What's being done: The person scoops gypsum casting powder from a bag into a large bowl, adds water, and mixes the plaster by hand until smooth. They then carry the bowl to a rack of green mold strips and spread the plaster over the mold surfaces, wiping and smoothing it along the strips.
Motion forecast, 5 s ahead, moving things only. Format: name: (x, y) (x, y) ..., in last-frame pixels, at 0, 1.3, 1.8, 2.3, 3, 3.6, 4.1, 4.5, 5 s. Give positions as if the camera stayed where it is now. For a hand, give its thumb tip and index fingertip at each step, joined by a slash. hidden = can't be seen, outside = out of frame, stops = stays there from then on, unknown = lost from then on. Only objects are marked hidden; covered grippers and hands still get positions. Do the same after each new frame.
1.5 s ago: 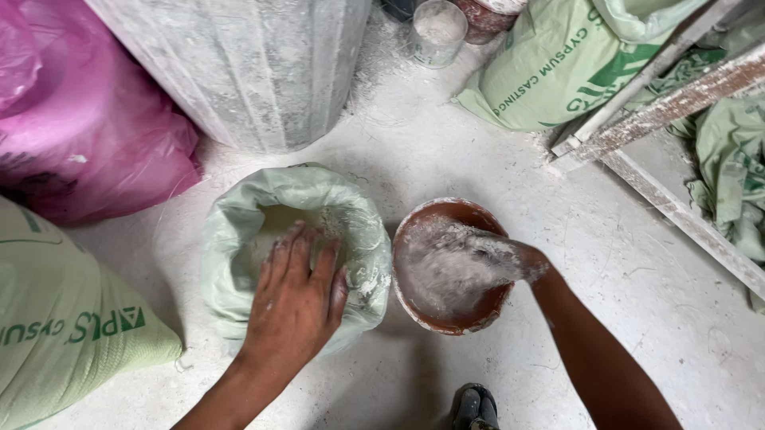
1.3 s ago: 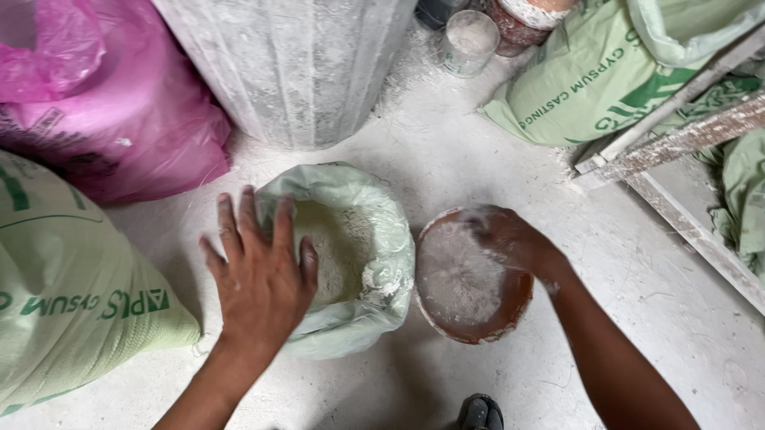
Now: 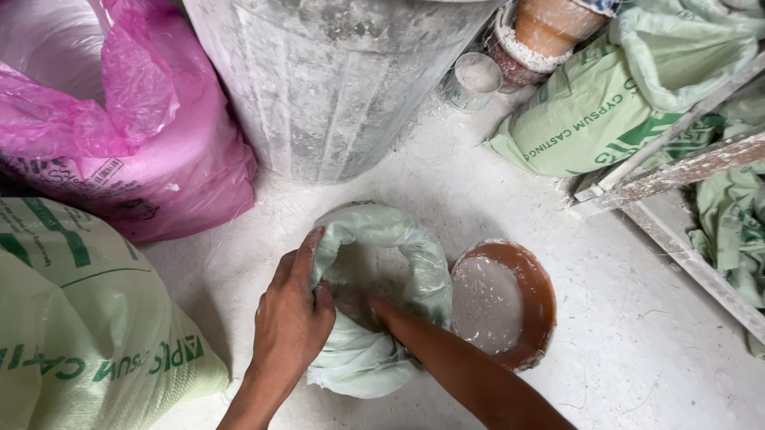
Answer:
small open green gypsum bag with rolled rim: (377, 296) (384, 296) (379, 297) (377, 291) (392, 295) (392, 295) (392, 295) (386, 286) (382, 278)
left hand: (322, 289)/(316, 223) (442, 315)/(437, 278) (341, 281)/(292, 235) (335, 292)/(312, 236) (413, 315)/(396, 268) (444, 316)/(435, 273) (342, 281)/(313, 234) (329, 294)/(323, 232) (335, 293)/(321, 231)
right hand: (338, 304)/(339, 291) (500, 283)/(489, 278) (352, 285)/(343, 271) (345, 301)/(340, 289) (383, 285)/(366, 266) (489, 269)/(476, 262) (356, 286)/(352, 277) (351, 296)/(354, 288) (345, 267)/(348, 257)

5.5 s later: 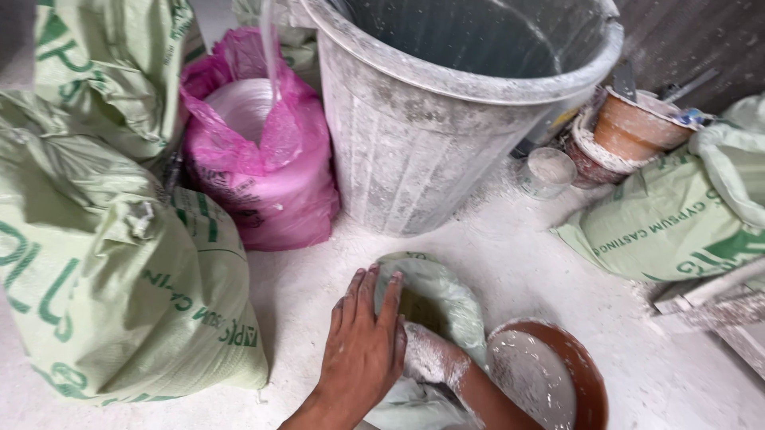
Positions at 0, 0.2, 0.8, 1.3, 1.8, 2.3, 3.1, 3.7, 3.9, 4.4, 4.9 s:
terracotta-colored mixing bowl: (544, 380) (544, 380) (544, 380) (544, 380) (549, 396) outside hidden hidden hidden hidden outside
small open green gypsum bag with rolled rim: (423, 334) (423, 334) (423, 334) (393, 319) (408, 307) stops
left hand: (400, 332)/(394, 277) outside/(469, 403) outside/(458, 401) (434, 387)/(437, 341) outside/(465, 414) outside outside outside outside outside outside
right hand: (398, 352)/(387, 336) (464, 335)/(449, 323) (557, 372)/(540, 365) (527, 412)/(516, 392) (580, 370)/(585, 363) outside unknown

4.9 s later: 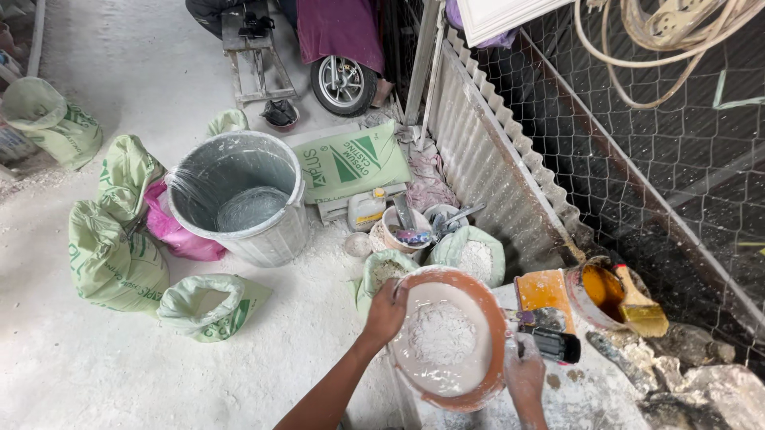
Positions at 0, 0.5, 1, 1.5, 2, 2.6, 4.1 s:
terracotta-colored mixing bowl: (446, 338) (472, 343) (475, 346) (467, 346) (467, 344) (455, 331) (464, 339)
left hand: (403, 287)/(402, 287) (418, 297)/(406, 286) (423, 295)/(408, 282) (421, 296)/(406, 283) (418, 293)/(403, 280) (407, 292)/(383, 283) (424, 310)/(395, 284)
right hand: (509, 338)/(512, 338) (532, 335)/(535, 335) (536, 342)/(539, 344) (514, 340)/(531, 328) (500, 337)/(507, 329) (489, 321)/(491, 314) (486, 337)/(495, 330)

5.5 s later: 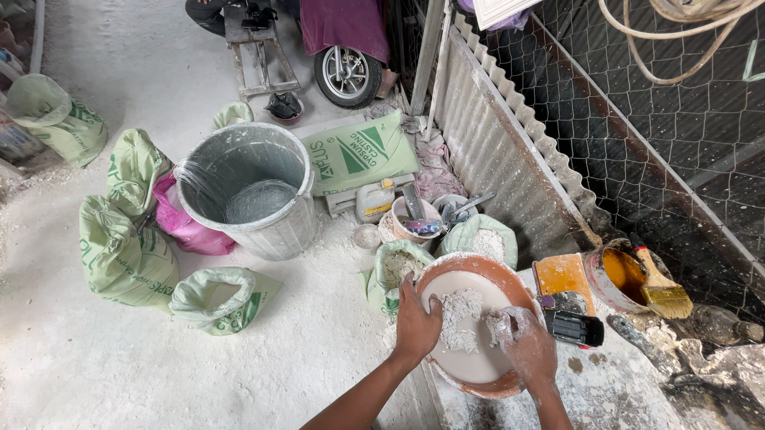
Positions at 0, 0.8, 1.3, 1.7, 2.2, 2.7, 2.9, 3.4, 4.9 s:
right hand: (503, 317)/(506, 314) (502, 321)/(510, 316) (504, 322)/(510, 317) (503, 322)/(507, 318) (504, 322)/(507, 319) (501, 324)/(506, 320) (499, 324)/(506, 321) (497, 322)/(505, 317) (488, 311)/(490, 294)

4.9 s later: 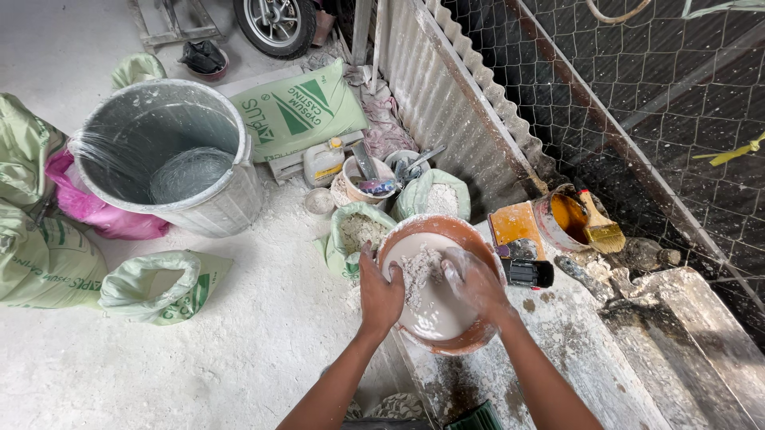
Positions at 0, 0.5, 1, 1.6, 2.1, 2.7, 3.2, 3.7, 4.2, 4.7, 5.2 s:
right hand: (448, 265)/(449, 248) (438, 239)/(433, 241) (431, 244)/(425, 249) (422, 303)/(420, 300) (423, 259)/(427, 259) (418, 264)/(421, 263) (420, 299)/(426, 297) (420, 275)/(422, 279) (409, 282)/(411, 282) (432, 284)/(431, 272) (429, 288)/(434, 275)

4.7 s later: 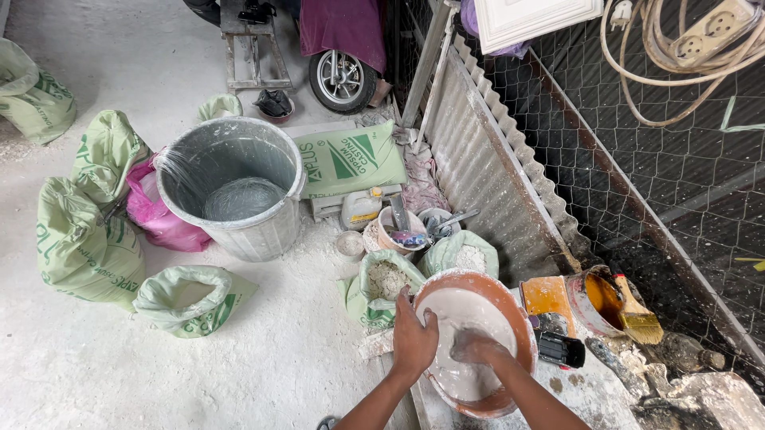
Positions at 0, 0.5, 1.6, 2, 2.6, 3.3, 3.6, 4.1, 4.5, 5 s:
right hand: (456, 346)/(456, 334) (452, 351)/(458, 338) (455, 350)/(454, 348) (454, 354)/(450, 354) (437, 345)/(444, 344) (441, 329)/(445, 334) (429, 342)/(434, 347) (448, 338)/(450, 342) (442, 354)/(445, 358) (435, 340)/(436, 343)

